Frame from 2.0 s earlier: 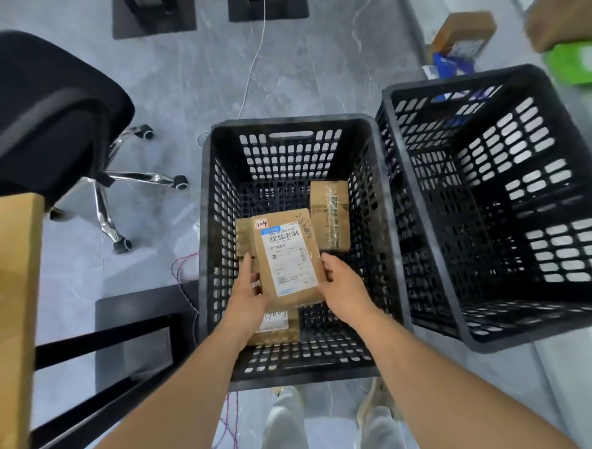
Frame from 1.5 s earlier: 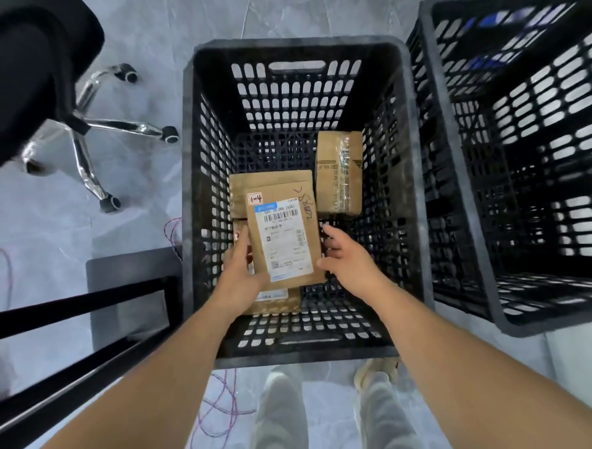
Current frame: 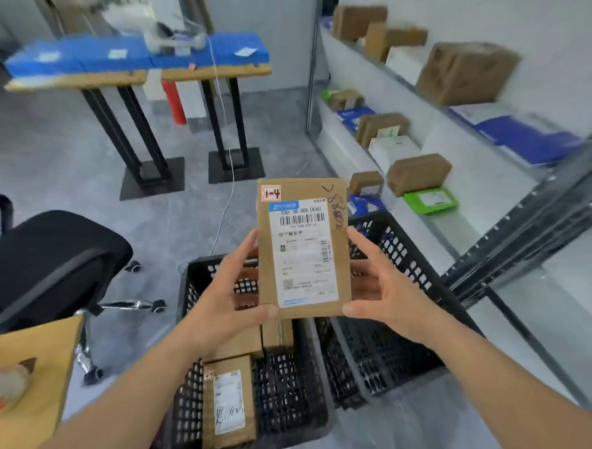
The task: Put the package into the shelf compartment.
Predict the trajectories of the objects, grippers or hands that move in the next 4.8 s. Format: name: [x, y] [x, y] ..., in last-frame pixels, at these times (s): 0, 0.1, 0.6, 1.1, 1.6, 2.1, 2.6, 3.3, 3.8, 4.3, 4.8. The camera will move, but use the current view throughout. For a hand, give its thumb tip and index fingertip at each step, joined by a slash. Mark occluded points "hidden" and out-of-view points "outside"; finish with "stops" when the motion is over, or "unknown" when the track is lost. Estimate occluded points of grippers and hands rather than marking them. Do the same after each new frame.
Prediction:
cardboard package with blue-white label and 1-4 sticker: [303, 248] [320, 237] [424, 195] outside hidden hidden hidden hidden hidden hidden hidden
left hand: [278, 313]/[254, 230] [292, 307]/[266, 214] [355, 279]/[357, 151] [529, 328]/outside unknown
right hand: [341, 308]/[347, 229] [357, 304]/[369, 216] [455, 302]/[528, 175] outside unknown

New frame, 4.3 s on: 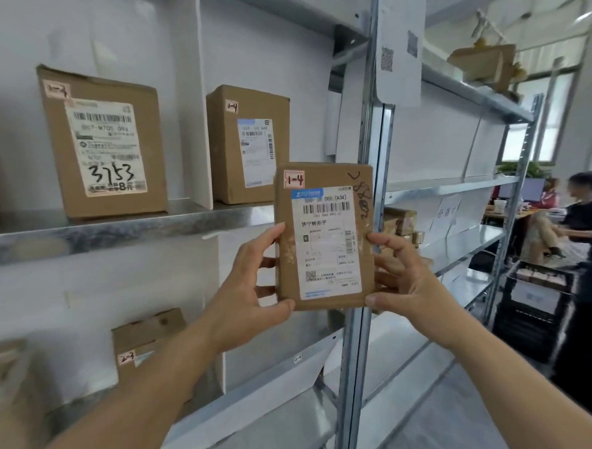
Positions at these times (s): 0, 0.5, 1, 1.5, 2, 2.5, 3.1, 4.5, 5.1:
cardboard package with blue-white label and 1-4 sticker: [326, 236] [349, 137] [325, 157] [315, 159] [308, 159] [311, 161] [311, 161] hidden hidden
left hand: [297, 301]/[286, 222] [334, 189]/[335, 130] [330, 193]/[329, 148] [318, 192]/[329, 139] [310, 191]/[317, 143] [326, 203]/[321, 176] [292, 338]/[268, 335] unknown
right hand: [364, 302]/[368, 241] [382, 190]/[389, 143] [356, 193]/[359, 159] [348, 183]/[344, 157] [341, 185]/[337, 159] [339, 204]/[338, 184] [301, 332]/[293, 318] unknown

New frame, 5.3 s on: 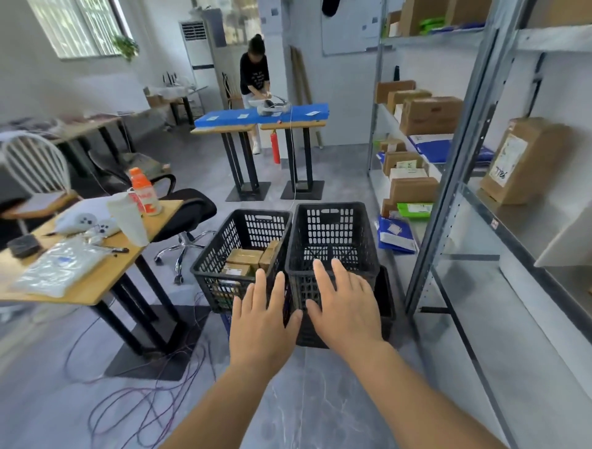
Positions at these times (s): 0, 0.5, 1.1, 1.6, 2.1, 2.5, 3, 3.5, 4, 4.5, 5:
cardboard package with green tape and handwritten label: [236, 272] [236, 272] [236, 272] [236, 272] [236, 272] [235, 280] [248, 269] [247, 267] [241, 245] [237, 200] [242, 146]
left hand: [298, 305]/[277, 266] [246, 261]/[237, 242] [211, 232]/[214, 229] [221, 242]/[222, 241] [220, 275]/[220, 271] [226, 279]/[226, 278] [238, 271]/[238, 270] [236, 271]/[236, 264] [228, 248]/[230, 239] [223, 208]/[222, 193] [225, 164]/[224, 139]
right hand: [311, 311]/[323, 270] [256, 265]/[266, 245] [232, 227]/[237, 221] [247, 238]/[250, 239] [247, 269]/[251, 270] [244, 281]/[246, 283] [255, 272]/[263, 267] [252, 272]/[261, 265] [247, 247]/[253, 241] [244, 209]/[251, 193] [247, 166]/[251, 136]

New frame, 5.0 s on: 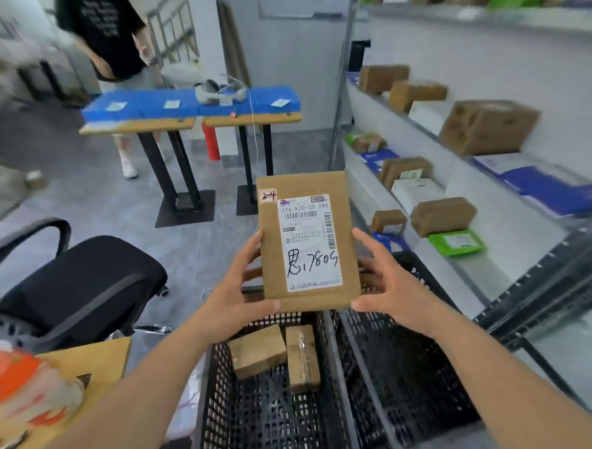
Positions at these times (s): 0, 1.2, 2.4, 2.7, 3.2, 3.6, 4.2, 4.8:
left hand: [282, 305]/[262, 232] outside unknown

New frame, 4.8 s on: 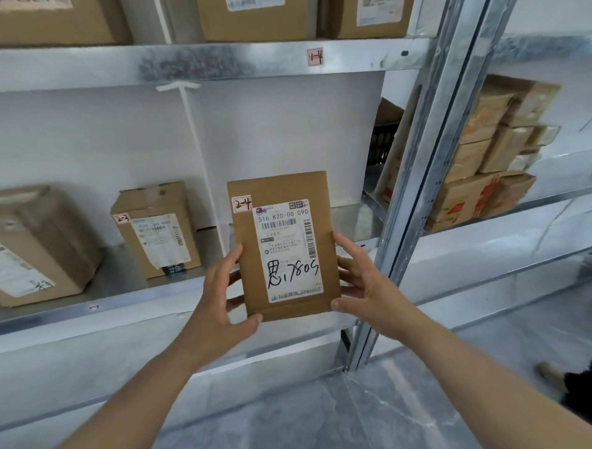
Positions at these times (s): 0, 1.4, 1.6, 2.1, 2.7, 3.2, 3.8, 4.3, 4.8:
cardboard package with green tape and handwritten label: [284, 246] [277, 206] [276, 204] [279, 205] [279, 205] hidden hidden hidden hidden
left hand: [264, 312]/[240, 248] [255, 238]/[248, 218] [256, 241]/[249, 219] [282, 307]/[281, 300] outside outside unknown
right hand: [327, 301]/[334, 231] [303, 241]/[302, 205] [302, 242]/[303, 206] [318, 309]/[310, 295] outside/[203, 415] outside unknown

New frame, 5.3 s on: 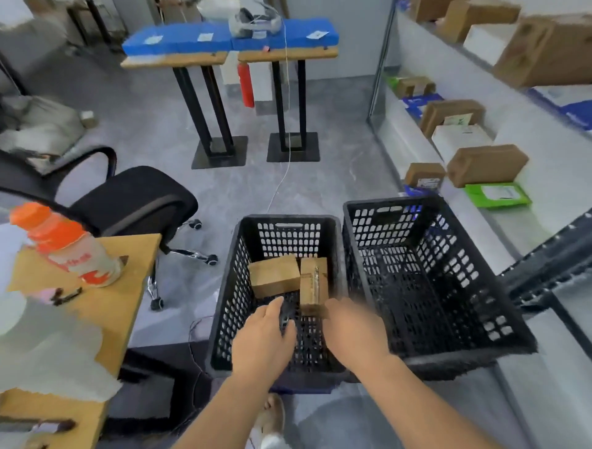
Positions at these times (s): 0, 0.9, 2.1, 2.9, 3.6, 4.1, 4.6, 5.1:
cardboard package with black print and clear tape: [314, 284] [314, 284] [285, 315] [286, 314] [278, 277] [291, 195] [359, 135] outside
left hand: [292, 312]/[281, 285] [298, 287]/[290, 276] [278, 336]/[279, 315] [276, 337]/[269, 310] [264, 300]/[257, 267] [265, 233]/[262, 185] [315, 194]/[317, 116] [532, 238]/outside
right hand: [322, 311]/[321, 297] [310, 299]/[323, 278] [294, 315]/[307, 314] [299, 331]/[304, 307] [291, 295]/[300, 269] [311, 235]/[319, 187] [381, 206]/[410, 121] outside

